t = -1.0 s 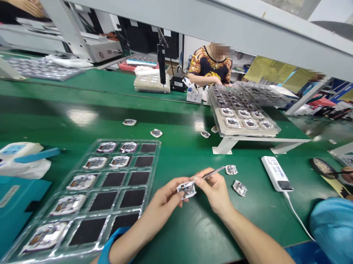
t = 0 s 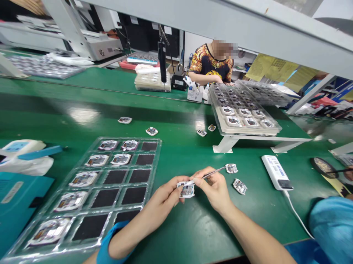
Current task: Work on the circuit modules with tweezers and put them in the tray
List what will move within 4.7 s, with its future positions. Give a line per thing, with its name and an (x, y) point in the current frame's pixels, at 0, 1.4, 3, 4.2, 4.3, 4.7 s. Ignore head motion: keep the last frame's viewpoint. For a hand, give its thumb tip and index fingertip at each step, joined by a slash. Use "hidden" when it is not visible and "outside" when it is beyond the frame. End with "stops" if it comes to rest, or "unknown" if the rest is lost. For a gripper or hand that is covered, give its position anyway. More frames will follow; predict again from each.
metal tweezers: (210, 174) (208, 177) (201, 190) (216, 168) (212, 169) (210, 173)
white circuit module: (186, 189) (115, 176) stops
white circuit module: (152, 131) (142, 128) hidden hidden (190, 181) (184, 184)
left hand: (187, 187)/(191, 182) (147, 129)/(144, 125) unknown
right hand: (193, 178)/(196, 179) (196, 178)/(197, 178) (189, 180)/(183, 192) (209, 170)/(208, 171) (208, 165)/(208, 167) (194, 176)/(196, 177)

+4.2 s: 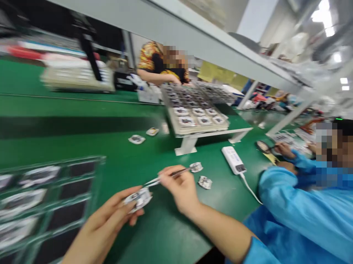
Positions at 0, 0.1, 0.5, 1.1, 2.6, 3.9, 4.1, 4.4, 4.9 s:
metal tweezers: (167, 177) (164, 179) (162, 185) (160, 191) (162, 186) stops
white circuit module: hidden (132, 204) (124, 211) (121, 214) (121, 213) (128, 212) stops
right hand: (155, 183)/(159, 182) (156, 177)/(160, 177) (140, 195)/(146, 194) (137, 202)/(141, 200) (141, 194)/(147, 195) stops

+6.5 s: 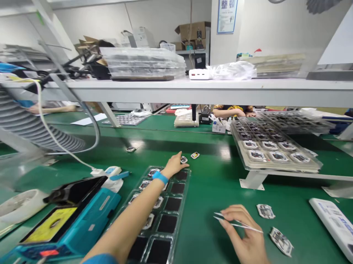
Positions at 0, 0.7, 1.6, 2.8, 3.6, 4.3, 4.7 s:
metal tweezers: (237, 224) (242, 215) (238, 208) (236, 212) (238, 210) (239, 223) (236, 211)
white circuit module: (183, 160) (202, 204) (212, 217) stops
left hand: (188, 160)/(186, 154) (211, 210)/(210, 199) (222, 231)/(219, 211) (213, 213)/(217, 211) (218, 220)/(217, 214) (215, 213)/(218, 213) (218, 218)/(217, 213)
right hand: (225, 219)/(225, 221) (231, 212)/(231, 213) (231, 204)/(232, 206) (225, 210)/(227, 211) (225, 208)/(227, 210) (222, 216)/(221, 218) (225, 209)/(227, 211)

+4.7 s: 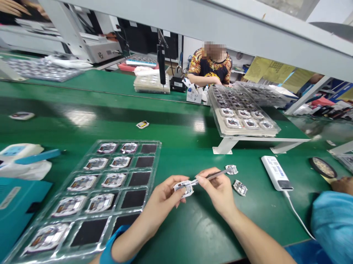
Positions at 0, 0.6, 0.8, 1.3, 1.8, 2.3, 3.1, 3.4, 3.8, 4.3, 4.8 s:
left hand: (191, 186)/(189, 181) (189, 187)/(192, 183) (186, 184)/(191, 183) (186, 184)/(191, 182) (186, 184)/(190, 181) (189, 184)/(190, 180) (184, 180)/(190, 182) (187, 182)/(191, 183) (188, 186)/(193, 183) (187, 189)/(193, 183) (186, 190)/(192, 183)
right hand: (198, 177)/(200, 178) (196, 177)/(199, 178) (196, 177)/(199, 178) (196, 178)/(199, 179) (196, 180)/(199, 180) (195, 180)/(196, 182) (193, 182)/(194, 184) (194, 179)/(195, 182) stops

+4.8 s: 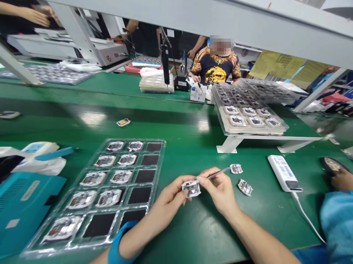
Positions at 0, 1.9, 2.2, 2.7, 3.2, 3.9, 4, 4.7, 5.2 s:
metal tweezers: (214, 175) (212, 185) (210, 187) (217, 217) (232, 205) (211, 185) (208, 190) (215, 175) (215, 179)
white circuit module: (191, 188) hidden hidden hidden hidden (97, 227) stops
white circuit module: (236, 169) (236, 169) (236, 169) (236, 169) (213, 166) (190, 188) stops
left hand: (190, 188)/(196, 182) (105, 231)/(113, 209) (108, 231)/(107, 208) (236, 180)/(233, 164) (223, 171)/(219, 167) (193, 192)/(194, 183) (194, 193)/(195, 183) (189, 180)/(192, 176) (191, 183)/(194, 179)
right hand: (199, 178)/(200, 179) (198, 187)/(199, 185) (194, 188)/(196, 190) (191, 214)/(196, 211) (211, 202)/(213, 202) (193, 185)/(195, 187) (189, 191)/(190, 193) (201, 177)/(203, 177) (198, 181)/(201, 179)

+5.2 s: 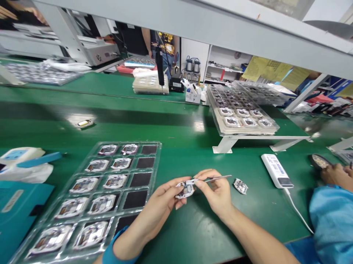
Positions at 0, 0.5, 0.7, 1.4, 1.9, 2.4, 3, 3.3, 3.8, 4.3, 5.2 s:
left hand: (188, 184)/(191, 180) (190, 183)/(192, 180) (191, 186)/(191, 178) (191, 192)/(191, 179) (191, 192)/(192, 180) (191, 189)/(191, 179) (188, 181)/(189, 179) (186, 180)/(190, 180) (186, 181)/(190, 181) (187, 185)/(192, 181) (187, 188)/(194, 183)

